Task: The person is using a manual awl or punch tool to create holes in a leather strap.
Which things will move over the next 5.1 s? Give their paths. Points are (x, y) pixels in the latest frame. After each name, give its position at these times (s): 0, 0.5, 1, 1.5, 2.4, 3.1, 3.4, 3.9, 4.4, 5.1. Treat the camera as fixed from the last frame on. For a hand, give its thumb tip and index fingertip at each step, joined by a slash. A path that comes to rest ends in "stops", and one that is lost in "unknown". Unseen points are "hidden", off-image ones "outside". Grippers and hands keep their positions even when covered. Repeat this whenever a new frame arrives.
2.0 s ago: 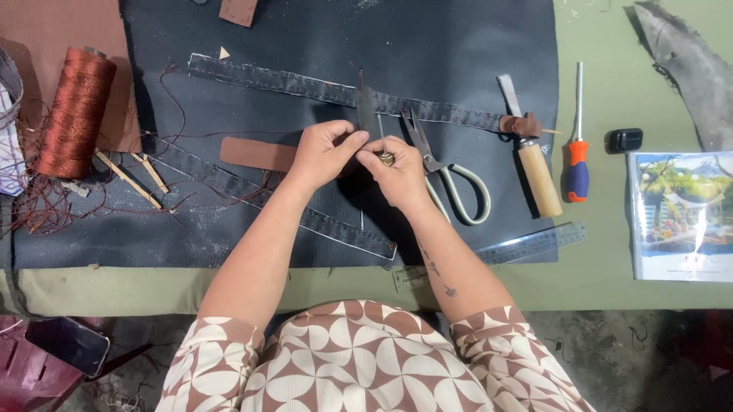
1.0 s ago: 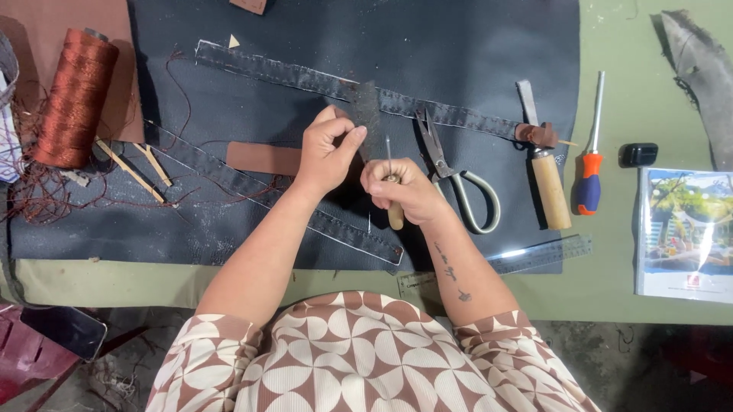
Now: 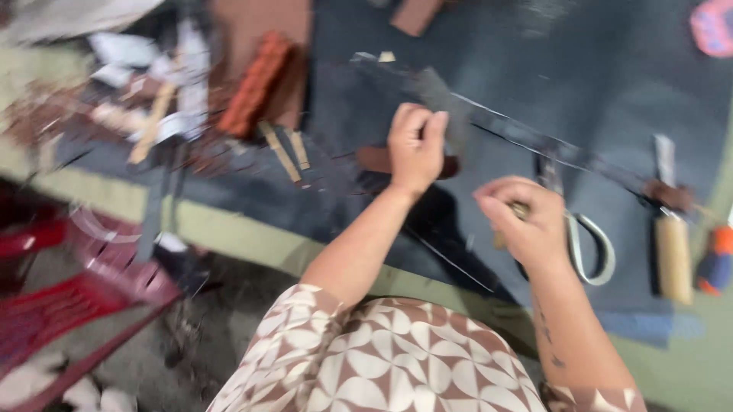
short brown leather strap with grey back: (454, 128) (396, 105) (361, 105) (473, 115) (491, 147) (490, 149) (487, 149) (486, 156) (475, 150) (455, 155)
wooden-handled awl: (518, 212) (568, 253) (712, 293) (570, 239) (504, 182) (503, 181) (501, 180) (500, 182) (511, 192) (470, 177)
length of reddish-brown thread: hidden (460, 171) (459, 212) hidden hidden hidden hidden hidden hidden hidden
left hand: (441, 113)/(434, 133) (371, 96)/(372, 117) (316, 85)/(321, 110) (467, 125)/(465, 129) (487, 165)/(494, 144) (475, 148)/(482, 147) (471, 150)/(480, 139) (466, 150)/(475, 145) (450, 127)/(452, 124) (449, 131)/(454, 126)
right hand: (482, 195)/(493, 225) (526, 241)/(541, 237) (664, 264)/(683, 259) (579, 194)/(590, 184) (485, 165)/(497, 140) (475, 168)/(491, 142) (474, 170)/(486, 145) (471, 170)/(487, 142) (530, 145)/(504, 135) (465, 179)/(468, 150)

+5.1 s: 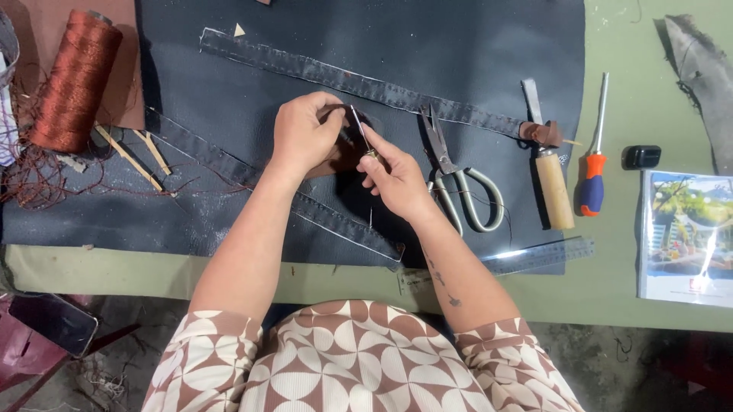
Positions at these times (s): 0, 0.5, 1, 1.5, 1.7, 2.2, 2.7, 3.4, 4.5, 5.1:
short brown leather strap with grey back: (353, 135) (352, 135) (353, 133) (363, 124) (366, 119) (374, 109) (370, 97) (379, 100) (390, 113) (388, 113)
left hand: (341, 110)/(346, 104) (329, 110)/(341, 112) (333, 105)/(344, 108) (338, 108)/(348, 107) (344, 112)/(348, 105) (348, 113)/(356, 110) (339, 100)/(345, 97) (352, 108)/(353, 119) (362, 123)/(364, 129) (355, 117)/(363, 119)
right hand: (367, 158)/(364, 127) (373, 152)/(370, 136) (368, 152)/(364, 135) (372, 150)/(367, 134) (372, 149)/(368, 133) (383, 149)/(367, 128) (372, 155)/(363, 133) (370, 159)/(369, 128) (380, 157)/(378, 130) (369, 157)/(373, 132)

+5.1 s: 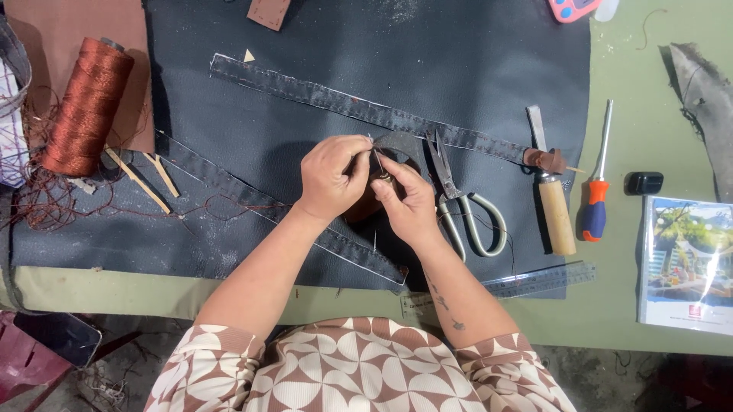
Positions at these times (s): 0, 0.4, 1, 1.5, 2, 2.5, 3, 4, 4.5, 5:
short brown leather strap with grey back: (396, 143) (395, 144) (387, 154) (391, 156) (395, 160) (387, 161) (389, 161) (391, 174) (384, 164) (385, 163)
wooden-handled awl: (386, 180) (387, 179) (375, 188) (370, 192) (373, 197) (356, 210) (370, 211) (359, 210) (361, 215) (366, 217)
left hand: (364, 146)/(371, 149) (380, 151)/(374, 138) (375, 159)/(363, 155) (360, 163)/(350, 161) (360, 159)/(362, 154) (382, 141)/(386, 144) (369, 182)/(352, 174) (438, 167)/(416, 179) unknown
right hand: (376, 182)/(380, 157) (373, 179)/(378, 156) (363, 191)/(365, 169) (363, 202)/(362, 176) (365, 205)/(364, 179) (355, 223)/(354, 193) (362, 219)/(365, 194) (356, 223)/(359, 199) stops

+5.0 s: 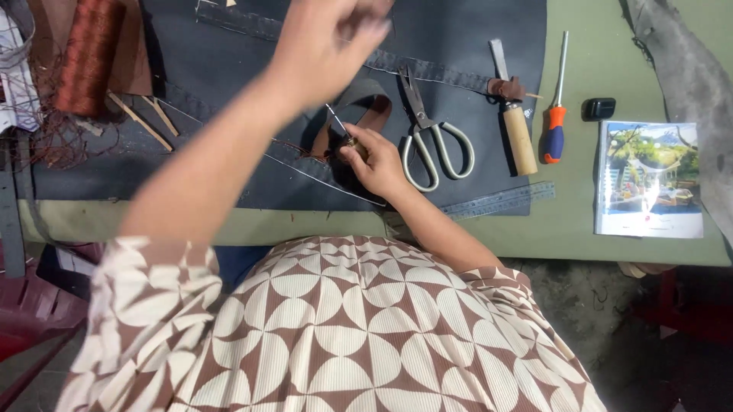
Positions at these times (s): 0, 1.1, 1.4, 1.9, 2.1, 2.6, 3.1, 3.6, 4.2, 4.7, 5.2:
short brown leather strap with grey back: (363, 89) (366, 152) (368, 152) (360, 158) (359, 157) (352, 145) (343, 154) (345, 144) (370, 145) (363, 156) (365, 134)
wooden-handled awl: (349, 141) (363, 183) (362, 182) (351, 188) (352, 187) (359, 183) (359, 190) (362, 183) (364, 185) (356, 190) (356, 166)
right hand: (345, 148)/(346, 123) (359, 188)/(352, 166) (359, 185)/(351, 163) (348, 196)/(343, 168) (347, 194)/(344, 166) (357, 191)/(348, 167) (361, 198)/(345, 174) (364, 189)/(351, 165) (362, 190)/(351, 167) (354, 197)/(344, 171) (356, 175)/(350, 150)

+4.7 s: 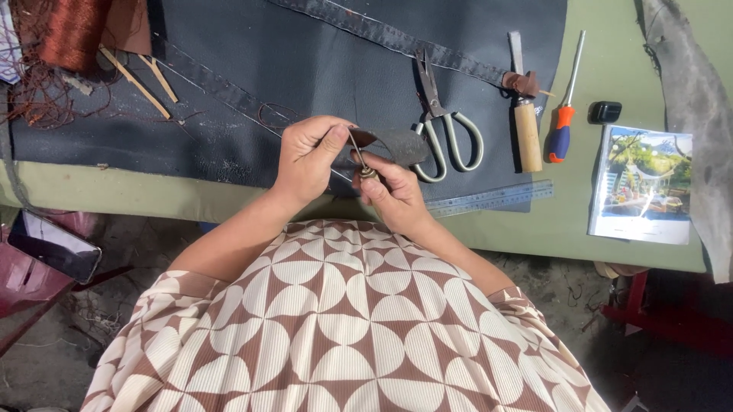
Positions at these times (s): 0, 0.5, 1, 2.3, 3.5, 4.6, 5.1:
short brown leather strap with grey back: (380, 138) (379, 116) (372, 113) (372, 75) (366, 74) (315, 38) (308, 37)
wooden-handled awl: (368, 174) (367, 150) (367, 158) (415, 137) (459, 153) (619, 166) (535, 161)
length of reddish-brown thread: (350, 69) (350, 69) (350, 69) (390, 119) (406, 134) (477, 110) (399, 114)
left hand: (342, 123)/(360, 134) (341, 110)/(342, 118) (330, 95)/(341, 105) (348, 113)/(357, 122) (343, 107)/(349, 102) (269, 65)/(274, 63) (218, 47)/(240, 26)
right hand: (366, 181)/(357, 153) (366, 159)/(363, 132) (366, 160)/(357, 138) (383, 127)/(384, 124) (445, 150)/(440, 136) (683, 160)/(705, 112) (508, 155)/(513, 141)

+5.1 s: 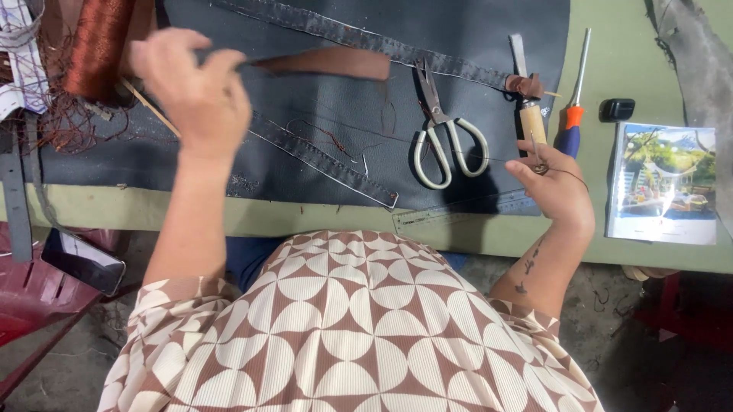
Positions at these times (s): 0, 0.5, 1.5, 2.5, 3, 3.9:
short brown leather strap with grey back: (304, 62) (341, 94) (403, 146) (405, 143) (372, 121) (376, 122)
wooden-handled awl: (539, 167) (590, 159) (474, 139) (460, 152) (430, 134) (430, 141)
length of reddish-brown thread: (389, 133) (366, 142) hidden hidden hidden hidden
left hand: (220, 78)/(239, 57) (25, 43)/(27, 33) (361, 193)/(367, 190) (412, 170)/(414, 105) (358, 122)/(361, 106) (363, 124)/(365, 109)
right hand: (511, 162)/(516, 147) (550, 147)/(590, 110) (457, 116)/(473, 102) (442, 137)/(451, 95) (403, 125)/(414, 92) (417, 126)/(424, 106)

